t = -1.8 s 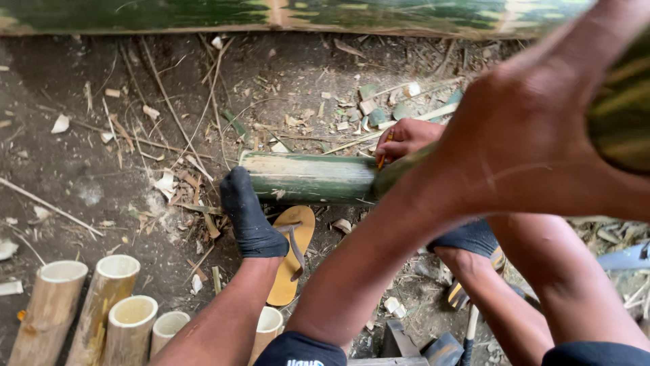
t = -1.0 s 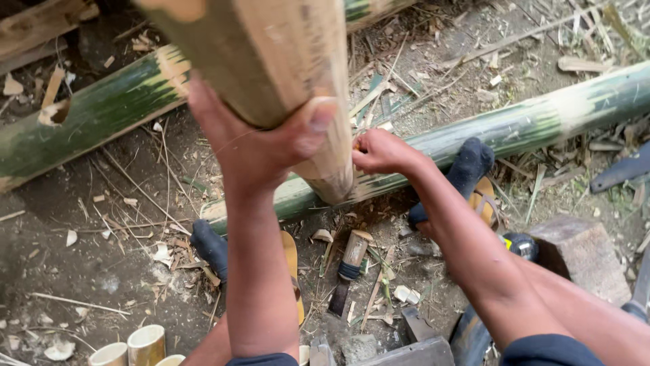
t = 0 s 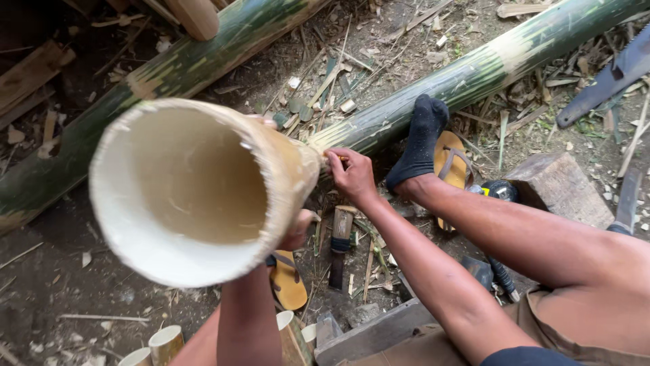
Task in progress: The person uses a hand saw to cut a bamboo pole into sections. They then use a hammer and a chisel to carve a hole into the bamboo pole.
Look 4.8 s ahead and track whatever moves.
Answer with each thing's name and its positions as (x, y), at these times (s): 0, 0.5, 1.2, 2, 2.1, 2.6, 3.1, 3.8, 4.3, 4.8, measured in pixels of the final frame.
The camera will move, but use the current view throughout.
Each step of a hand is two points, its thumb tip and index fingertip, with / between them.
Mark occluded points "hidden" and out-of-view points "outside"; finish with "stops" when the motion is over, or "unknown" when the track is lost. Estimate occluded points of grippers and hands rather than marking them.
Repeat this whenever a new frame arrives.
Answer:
partly peeled bamboo section: (239, 178) (269, 200) (306, 189) (309, 261) (318, 270) (320, 279) (319, 273) (261, 245) (149, 247) (279, 351)
short orange pencil: (327, 154) hidden hidden hidden hidden hidden hidden (344, 114) (557, 99) (532, 183)
left hand: (305, 213)/(278, 190) (324, 229)/(244, 174) (338, 237)/(225, 162) (325, 257)/(280, 224) (331, 256)/(287, 228) (331, 265)/(296, 230) (328, 261)/(295, 228) (301, 276)/(228, 239) (113, 312)/outside outside
right hand: (331, 156)/(328, 156) (335, 180)/(339, 175) (280, 183)/(275, 181) (300, 200)/(298, 204) (300, 208)/(297, 213) (321, 174)/(320, 181) (316, 186)/(311, 189) (351, 129)/(345, 137) (582, 122)/(582, 134) (476, 271)/(468, 264)

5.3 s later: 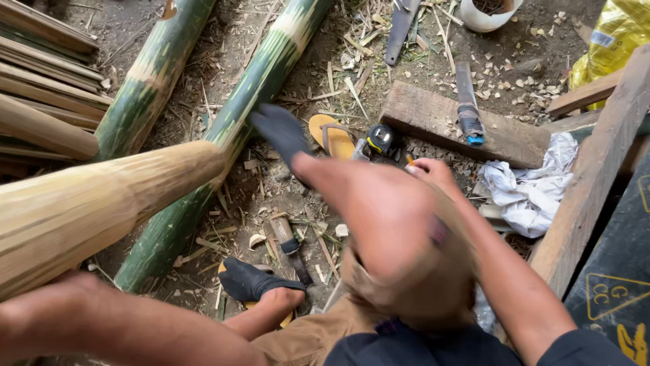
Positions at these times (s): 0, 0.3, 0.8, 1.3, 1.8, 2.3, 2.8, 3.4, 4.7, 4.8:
partly peeled bamboo section: (86, 208) (146, 156) (249, 18) outside (423, 32) (399, 24) (393, 39) (402, 43) (411, 57) (418, 51)
short orange pencil: (410, 161) (411, 136) (358, 113) stops
machete with black wrapped handle: (466, 100) (466, 100) (466, 100) (466, 106) (446, 105) (449, 92) (460, 88) (452, 91) (477, 93) (455, 91)
left hand: outside (102, 173)/(38, 196) outside/(203, 10) outside (434, 7)/outside (422, 31)/(383, 14) (415, 60)/(385, 24) (421, 67)/(401, 26) (410, 73)/(408, 35) (420, 77)/(418, 28)
right hand: (410, 172)/(410, 167) (410, 147)/(413, 141) (378, 101)/(382, 91) (457, 144)/(474, 132) (443, 146)/(456, 143) (446, 137)/(458, 132) (450, 130)/(463, 126) (441, 128)/(452, 125) (455, 132)/(467, 130) (448, 130)/(458, 128)

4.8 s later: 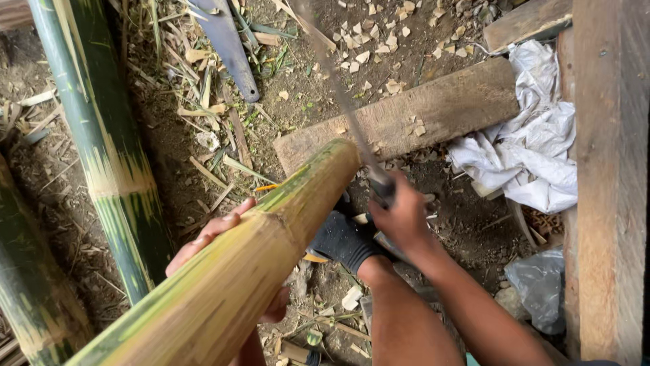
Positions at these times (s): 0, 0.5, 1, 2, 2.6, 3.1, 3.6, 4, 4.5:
partly peeled bamboo section: (239, 269) (243, 273) (245, 274) (235, 281) (215, 278) (218, 284) (224, 281) (219, 282) (243, 281)
machete with black wrapped handle: (348, 114) (340, 126) (351, 125) (352, 136) (331, 123) (365, 118) (355, 114) (351, 114) (368, 113)
left hand: (275, 296)/(207, 246) (284, 317)/(200, 253) (290, 309)/(215, 241) (282, 311)/(213, 245) (237, 296)/(140, 296) (241, 303)/(178, 270) (245, 313)/(191, 281) (242, 317)/(158, 292) (278, 316)/(185, 290)
right hand: (375, 195)/(385, 179) (375, 199)/(380, 182) (377, 196)/(384, 176) (376, 198)/(386, 182) (376, 211)/(385, 190) (368, 211)/(382, 198) (365, 203)/(376, 192) (373, 209)/(384, 197) (371, 207)/(382, 194)

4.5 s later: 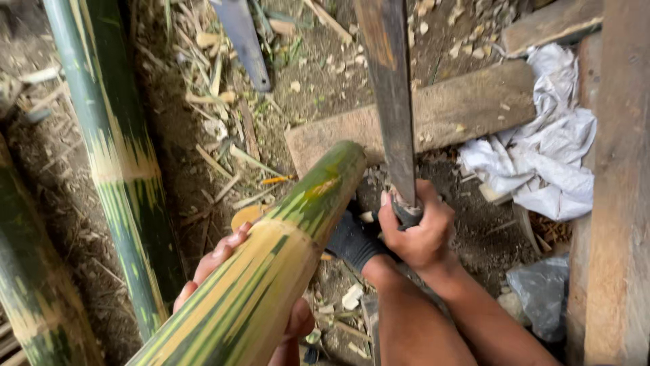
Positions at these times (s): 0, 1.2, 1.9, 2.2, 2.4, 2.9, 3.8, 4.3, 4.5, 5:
partly peeled bamboo section: (259, 269) (273, 269) (248, 267) (265, 264) (267, 260) (256, 269) (239, 257) (222, 263) (208, 272) (219, 261)
machete with black wrapped handle: (392, 102) (359, 115) (369, 109) (364, 112) (374, 111) (365, 105) (379, 103) (376, 102) (346, 127) (354, 121)
left hand: (294, 306)/(200, 276) (330, 298)/(245, 243) (296, 270)/(221, 243) (293, 290)/(208, 256) (314, 271)/(231, 231) (304, 277)/(222, 242) (285, 291)/(176, 237) (264, 282)/(186, 244) (258, 283)/(183, 245) (265, 288)/(189, 250)
right hand: (384, 200)/(397, 188) (383, 188)/(393, 175) (391, 186)/(403, 177) (380, 186)/(390, 175) (397, 191)/(409, 177) (395, 189)/(405, 172) (386, 199)/(397, 189) (374, 190)/(387, 182) (367, 187)/(376, 178) (367, 192)/(375, 182)

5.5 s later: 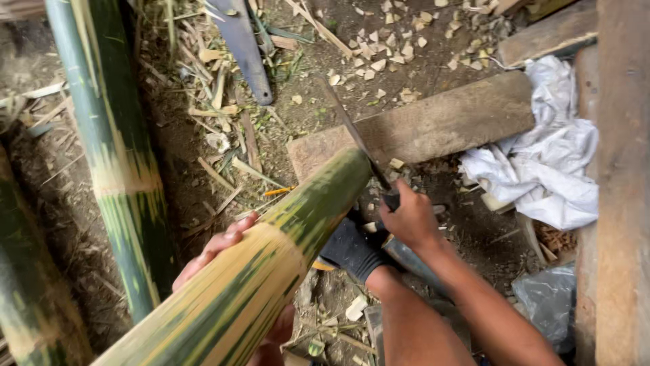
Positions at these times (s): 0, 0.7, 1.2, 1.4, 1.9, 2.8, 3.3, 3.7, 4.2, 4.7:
partly peeled bamboo section: (244, 274) (205, 262) (227, 278) (220, 266) (215, 273) (265, 275) (250, 269) (270, 275) (250, 267) (241, 269)
machete with black wrapped handle: (357, 140) (359, 126) (353, 129) (370, 105) (390, 104) (353, 114) (358, 105) (355, 126) (347, 112) (359, 115)
left hand: (271, 291)/(202, 248) (219, 274)/(164, 235) (263, 290)/(192, 258) (259, 283)/(199, 248) (252, 292)/(188, 254) (320, 299)/(253, 238) (292, 287)/(212, 243) (307, 266)/(249, 230) (291, 295)/(208, 260) (284, 296)/(208, 266)
right hand: (380, 192)/(391, 178) (378, 192)/(388, 180) (371, 191)/(382, 183) (389, 206)/(401, 195) (387, 201)/(400, 190) (387, 199)/(398, 180) (392, 194)/(403, 178) (386, 191)/(395, 175) (386, 183)/(397, 171) (390, 194)/(398, 180)

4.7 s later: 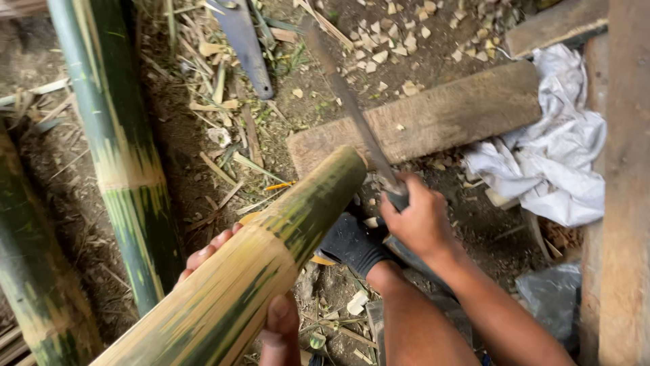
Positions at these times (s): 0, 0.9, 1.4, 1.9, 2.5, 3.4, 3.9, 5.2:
partly peeled bamboo section: (236, 274) (222, 271) (223, 275) (219, 275) (242, 268) (256, 267) (245, 265) (268, 266)
machete with black wrapped handle: (357, 120) (384, 117) (388, 115) (388, 112) (419, 102) (396, 113) (426, 101) (381, 111)
left hand: (277, 302)/(204, 271) (264, 296)/(184, 245) (276, 279)/(194, 257) (274, 296)/(186, 263) (288, 303)/(206, 271) (304, 299)/(218, 266) (294, 280)/(206, 252) (335, 266)/(258, 220)
right hand: (389, 199)/(397, 184) (394, 209)/(408, 197) (395, 209)/(405, 201) (394, 200)/(405, 189) (396, 201)/(408, 192) (401, 200)/(413, 189) (402, 194)/(413, 186) (392, 207)/(405, 194)

